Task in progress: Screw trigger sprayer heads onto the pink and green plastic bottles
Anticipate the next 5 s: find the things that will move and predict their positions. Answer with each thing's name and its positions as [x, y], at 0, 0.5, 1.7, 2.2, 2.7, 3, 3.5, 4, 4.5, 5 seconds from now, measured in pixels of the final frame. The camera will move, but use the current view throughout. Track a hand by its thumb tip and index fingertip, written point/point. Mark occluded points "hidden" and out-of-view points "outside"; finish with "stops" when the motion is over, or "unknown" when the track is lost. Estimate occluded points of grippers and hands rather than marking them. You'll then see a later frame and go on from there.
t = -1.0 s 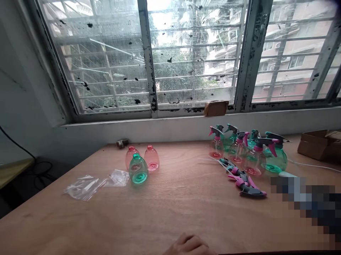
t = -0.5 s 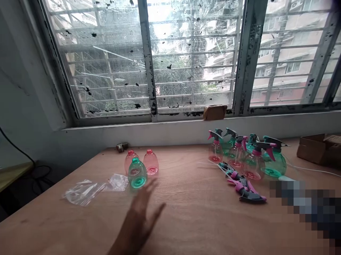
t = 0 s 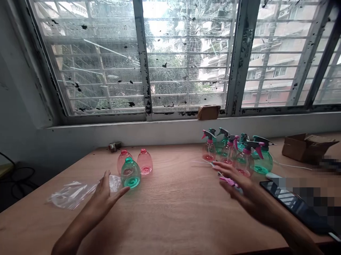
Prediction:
green plastic bottle: [131, 174] [141, 176] [162, 204] [174, 209] [177, 214] [178, 214] [178, 216] [179, 218] [180, 218] [179, 221]
teal and grey trigger sprayer head: [219, 168] [219, 167] [242, 186] [219, 203] [217, 215] [218, 217] stops
right hand: [225, 181]/[213, 171] [214, 165]/[215, 162] [246, 175]/[242, 173] [221, 196]/[218, 196] [206, 215]/[203, 206] [203, 221]/[202, 211] [201, 220]/[203, 215] stops

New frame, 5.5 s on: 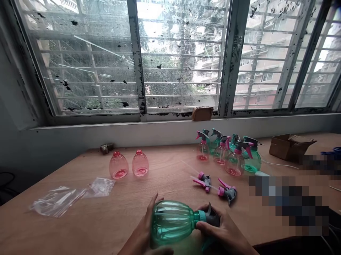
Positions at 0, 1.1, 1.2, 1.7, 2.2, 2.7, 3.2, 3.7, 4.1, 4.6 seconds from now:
left hand: [170, 250]/[156, 194] [166, 246]/[158, 195] [160, 229]/[158, 195] [162, 235]/[158, 196] [160, 240]/[158, 195] [169, 247]/[157, 196] [169, 249]/[158, 196] [168, 248]/[158, 196] [163, 235]/[157, 196] [163, 236]/[157, 195]

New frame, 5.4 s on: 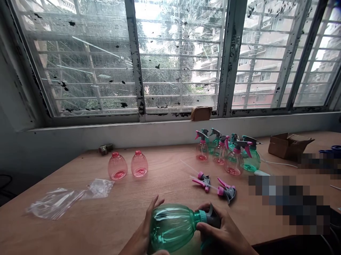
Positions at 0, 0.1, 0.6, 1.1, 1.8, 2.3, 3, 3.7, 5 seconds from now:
left hand: [163, 245]/[156, 196] [161, 238]/[157, 196] [161, 237]/[159, 198] [164, 243]/[158, 198] outside/[159, 199] [168, 254]/[159, 199] [161, 233]/[160, 199] outside/[156, 198] [160, 231]/[155, 196]

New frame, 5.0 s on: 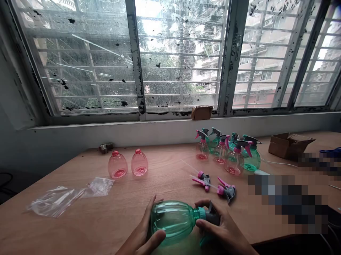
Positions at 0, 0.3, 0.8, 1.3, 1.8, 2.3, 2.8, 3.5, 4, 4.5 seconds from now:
left hand: [159, 230]/[155, 195] [166, 243]/[158, 196] [167, 246]/[157, 195] [168, 249]/[158, 196] [169, 249]/[156, 195] [164, 236]/[159, 197] [163, 240]/[158, 197] [165, 254]/[158, 197] [166, 250]/[155, 195] [161, 231]/[159, 197]

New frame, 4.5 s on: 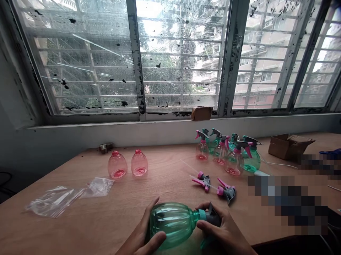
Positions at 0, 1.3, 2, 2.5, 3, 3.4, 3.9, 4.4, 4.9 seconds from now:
green plastic bottle: [172, 225] [173, 224] [173, 222] [175, 224] [177, 218] [178, 213] [176, 221] [177, 218] [176, 221]
left hand: [161, 232]/[159, 198] [167, 251]/[157, 197] [161, 235]/[158, 195] [169, 252]/[162, 202] unknown
right hand: [197, 222]/[197, 213] [197, 223]/[197, 214] [196, 223]/[197, 215] [198, 220]/[199, 211] [203, 216]/[203, 207] [201, 216]/[202, 208] stops

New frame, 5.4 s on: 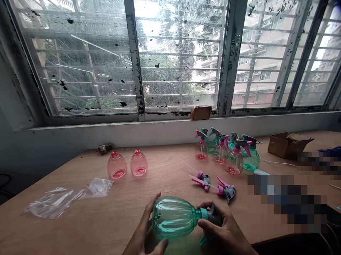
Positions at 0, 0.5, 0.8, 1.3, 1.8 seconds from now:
left hand: [165, 233]/[157, 195] [162, 229]/[158, 197] [160, 221]/[161, 197] [154, 216]/[157, 200] [151, 209]/[160, 199]

